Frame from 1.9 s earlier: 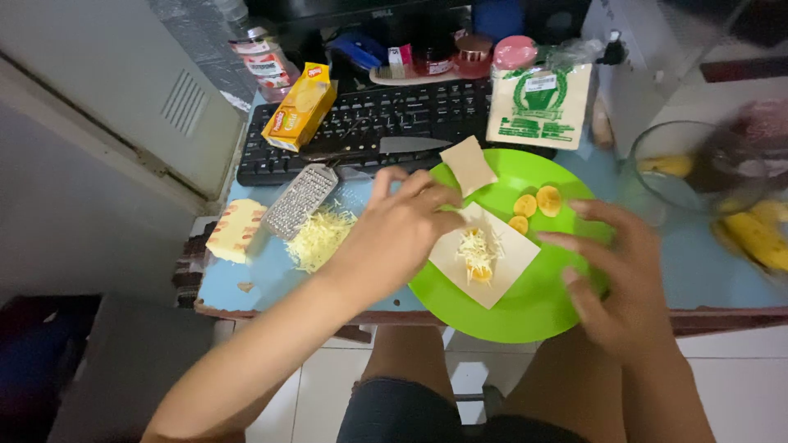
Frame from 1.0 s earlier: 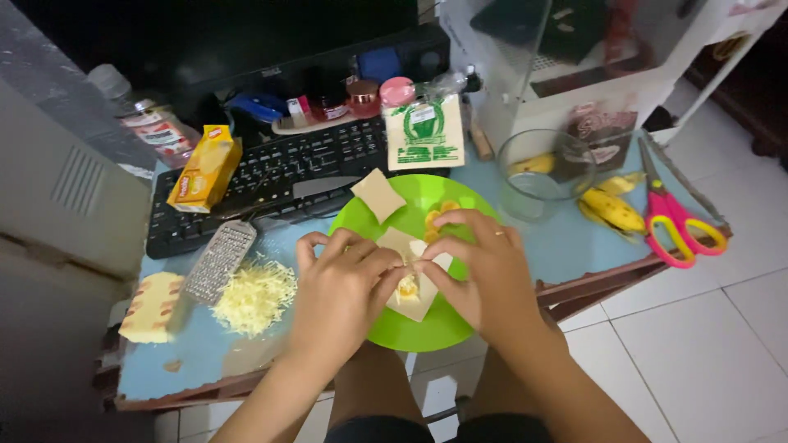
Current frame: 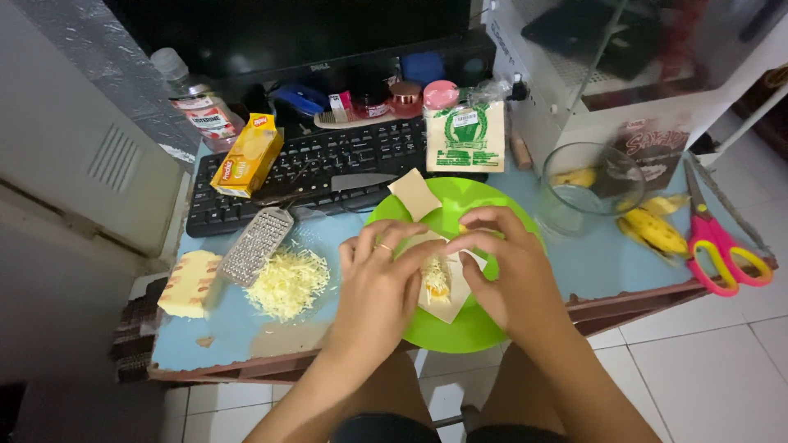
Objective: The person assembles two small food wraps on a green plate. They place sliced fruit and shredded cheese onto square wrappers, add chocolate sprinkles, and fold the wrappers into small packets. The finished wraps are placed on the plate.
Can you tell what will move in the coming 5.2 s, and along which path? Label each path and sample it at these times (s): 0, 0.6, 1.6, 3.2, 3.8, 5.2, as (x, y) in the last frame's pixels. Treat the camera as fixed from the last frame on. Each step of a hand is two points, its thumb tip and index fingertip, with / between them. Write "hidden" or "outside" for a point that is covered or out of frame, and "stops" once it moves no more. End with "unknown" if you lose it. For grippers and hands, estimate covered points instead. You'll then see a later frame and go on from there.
chocolate sprinkles packet: (640, 156) (640, 156) (640, 156) (729, 138) (371, 234) (367, 232)
left hand: (418, 270)/(439, 243) (422, 283)/(433, 257) (427, 277)/(428, 259) (451, 238)/(485, 210) (344, 240)/(341, 220) (364, 237)/(320, 223)
right hand: (461, 262)/(451, 250) (464, 260)/(449, 248) (728, 157)/(760, 124) (753, 93)/(749, 84) (501, 208)/(484, 182) (529, 242)/(525, 225)

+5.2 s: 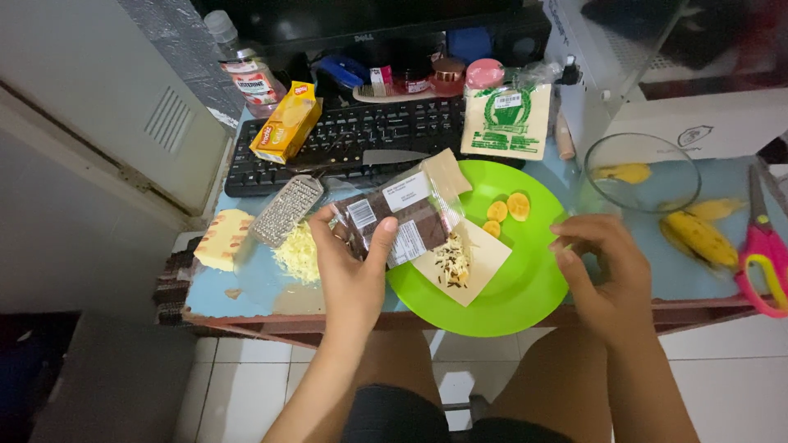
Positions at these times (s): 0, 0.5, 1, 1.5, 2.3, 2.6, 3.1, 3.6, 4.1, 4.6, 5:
chocolate sprinkles packet: (394, 219) (395, 216) (397, 215) (399, 213) (398, 227) (406, 229) (407, 232) (398, 233) (408, 241) (407, 221) (402, 206)
left hand: (390, 224)/(348, 205) (393, 221)/(349, 200) (396, 218)/(351, 198) (404, 221)/(358, 198) (401, 237)/(352, 211) (408, 239)/(360, 212) (408, 242)/(361, 215) (399, 239)/(353, 216) (405, 250)/(360, 225) (391, 241)/(354, 218) (377, 220)/(394, 211)
right hand: (563, 249)/(561, 230) (562, 248)/(560, 232) (560, 250)/(560, 233) (561, 251)/(559, 234) (560, 249)/(559, 233) (515, 243)/(515, 216) (469, 235)/(474, 205) (459, 226)/(470, 194) (467, 240)/(481, 205) (460, 203)/(466, 170) (422, 153)/(411, 141)

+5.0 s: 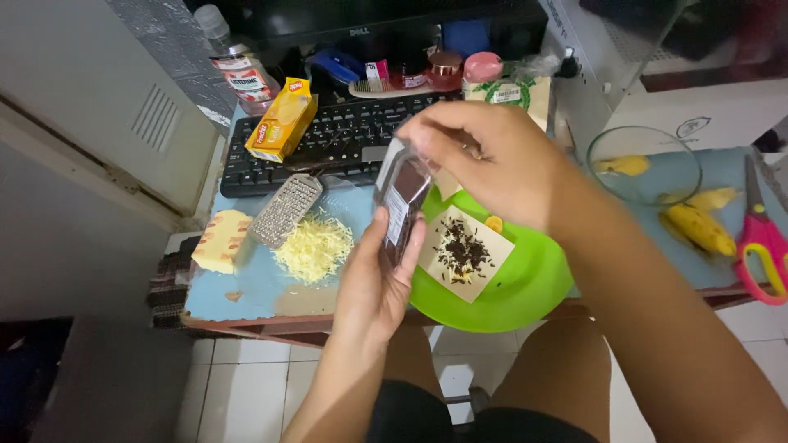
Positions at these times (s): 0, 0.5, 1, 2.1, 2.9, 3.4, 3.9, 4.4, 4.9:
chocolate sprinkles packet: (403, 199) (533, 168) outside (705, 150) stops
left hand: (376, 215)/(393, 206) (447, 234)/(516, 242) (408, 258)/(446, 234) (441, 287)/(445, 267) (468, 307)/(467, 291) (458, 291)/(459, 273) (426, 259)/(423, 244) (424, 256)/(427, 235) (423, 242)/(439, 217)
right hand: (424, 145)/(411, 132) (563, 119)/(563, 93) outside (747, 103)/(750, 104) (522, 258)/(522, 232) (501, 238)/(503, 221) (479, 244)/(477, 235) (481, 254)/(477, 238) (541, 233)/(538, 214)

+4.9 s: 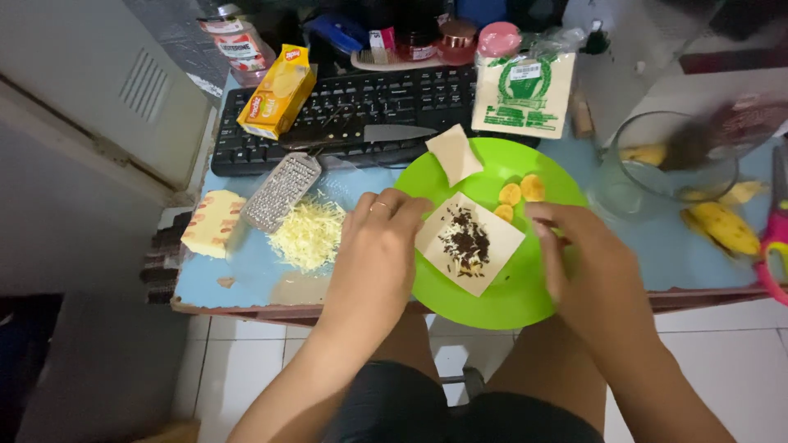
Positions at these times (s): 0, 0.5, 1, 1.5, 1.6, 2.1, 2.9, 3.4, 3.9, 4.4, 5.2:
square wrapper with banana and cheese filling: (468, 244) (468, 244) (468, 244) (468, 244) (468, 244) (468, 244) (468, 244) (468, 244) (468, 249) (471, 251) (483, 251)
left hand: (410, 237)/(428, 210) (439, 254)/(440, 224) (437, 263)/(434, 231) (426, 278)/(429, 242) (426, 278)/(428, 241) (405, 272)/(408, 237) (381, 270)/(376, 234) (408, 256)/(402, 230) (427, 255)/(402, 241) (406, 264)/(406, 238) (479, 231)/(470, 202)
right hand: (538, 230)/(535, 209) (669, 175)/(655, 180) (649, 152)/(649, 166) (536, 281)/(513, 246) (535, 287)/(513, 244) (527, 275)/(514, 231) (437, 295)/(416, 240) (545, 253)/(521, 225) (521, 242)/(527, 229) (516, 241)/(526, 223) (509, 239)/(520, 218)

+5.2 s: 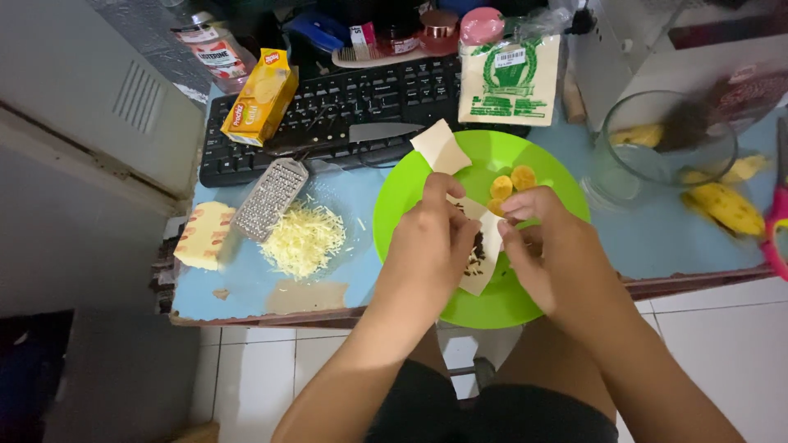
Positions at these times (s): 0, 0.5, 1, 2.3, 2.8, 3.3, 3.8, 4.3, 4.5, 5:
left hand: (469, 224)/(458, 194) (458, 227)/(457, 206) (445, 234)/(449, 196) (437, 251)/(429, 198) (436, 254)/(434, 203) (448, 272)/(442, 208) (460, 275)/(450, 202) (459, 273)/(452, 203) (460, 271)/(451, 204) (448, 258)/(450, 208)
right hand: (500, 230)/(511, 208) (493, 228)/(502, 205) (478, 233)/(490, 211) (466, 239)/(476, 216) (469, 243)/(474, 221) (487, 283)/(477, 254) (474, 279)/(475, 245) (474, 274)/(476, 244) (476, 274)/(479, 246) (521, 271)/(515, 245)

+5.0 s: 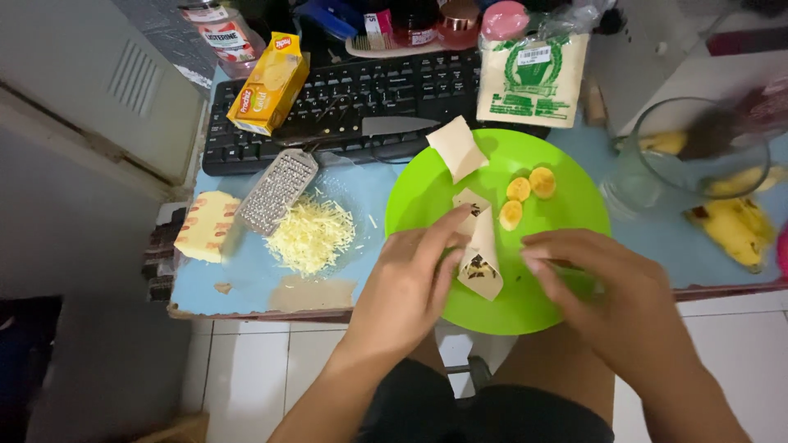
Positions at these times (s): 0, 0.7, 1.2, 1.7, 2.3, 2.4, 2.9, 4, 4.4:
left hand: (459, 258)/(463, 208) (451, 276)/(446, 229) (445, 278)/(441, 232) (444, 271)/(448, 231) (450, 282)/(465, 242) (448, 282)/(464, 244) (447, 286)/(465, 245) (480, 292)/(477, 278) (480, 289)/(478, 277)
right hand: (533, 274)/(528, 248) (643, 175)/(681, 173) (635, 189)/(685, 191) (537, 314)/(512, 273) (517, 336)/(493, 298) (516, 334)/(494, 300) (517, 308)/(481, 285) (509, 295)/(496, 271) (513, 305)/(499, 263)

